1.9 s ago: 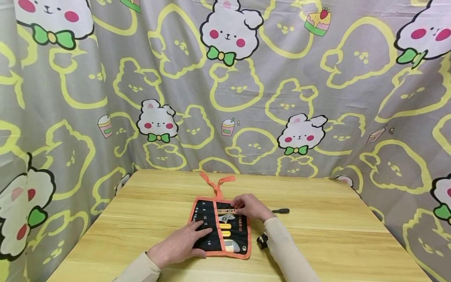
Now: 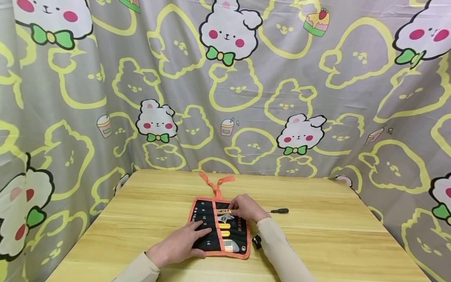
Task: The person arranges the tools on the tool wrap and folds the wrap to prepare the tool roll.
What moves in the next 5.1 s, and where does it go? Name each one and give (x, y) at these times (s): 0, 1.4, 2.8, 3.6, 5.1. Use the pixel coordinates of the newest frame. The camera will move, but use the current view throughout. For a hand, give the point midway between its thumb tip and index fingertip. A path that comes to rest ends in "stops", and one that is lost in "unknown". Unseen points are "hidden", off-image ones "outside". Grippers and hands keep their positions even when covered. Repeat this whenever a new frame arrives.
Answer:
black-handled screwdriver: (278, 211) (278, 211) (278, 211) (278, 211) (269, 205)
right hand: (230, 213) (223, 214) (224, 216) (267, 213) (273, 207)

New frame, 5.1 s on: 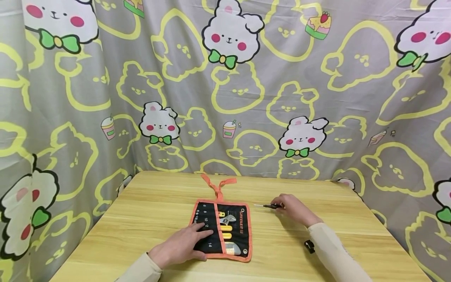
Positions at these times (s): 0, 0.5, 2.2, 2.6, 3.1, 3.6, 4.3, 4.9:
black-handled screwdriver: (271, 206) (257, 205) (233, 206) (231, 206) (228, 207) (228, 207) (224, 206) (222, 205)
right hand: (275, 209) (261, 207) (233, 211) (230, 211) (229, 211) (232, 212) (227, 209) (227, 210)

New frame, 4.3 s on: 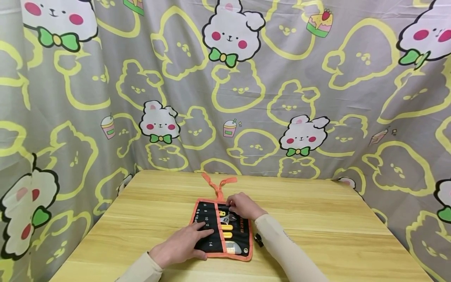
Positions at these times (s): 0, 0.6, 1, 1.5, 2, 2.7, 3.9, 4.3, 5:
black tool wrap with orange trim: (222, 230) (222, 230) (222, 230) (222, 230) (222, 230) (222, 230) (239, 233) stops
right hand: (227, 209) (227, 209) (225, 209) (223, 208) (221, 208) (239, 212) (254, 260) (254, 259) (255, 254)

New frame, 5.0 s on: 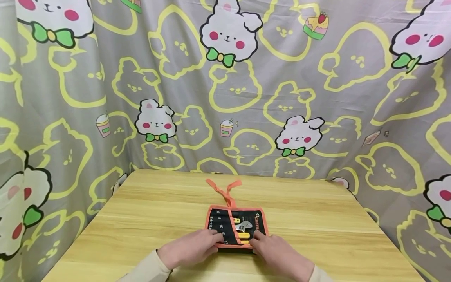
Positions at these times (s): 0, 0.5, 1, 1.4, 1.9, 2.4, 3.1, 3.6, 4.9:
black tool wrap with orange trim: (236, 230) (236, 230) (236, 228) (236, 228) (238, 230) (237, 233) (239, 241) (239, 245) (238, 241)
left hand: (220, 251) (220, 248) (220, 250) (218, 248) (216, 245) (218, 247) (220, 244) (220, 240) (221, 246)
right hand: (251, 253) (250, 249) (250, 244) (250, 243) (252, 244) (255, 245) (258, 242) (257, 239) (255, 246)

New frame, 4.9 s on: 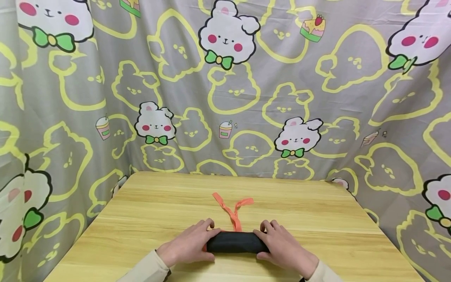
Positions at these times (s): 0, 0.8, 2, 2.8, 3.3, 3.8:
left hand: (220, 248) (217, 246) (216, 235) stops
right hand: (254, 247) (257, 243) (256, 246) (258, 237) (257, 238) unknown

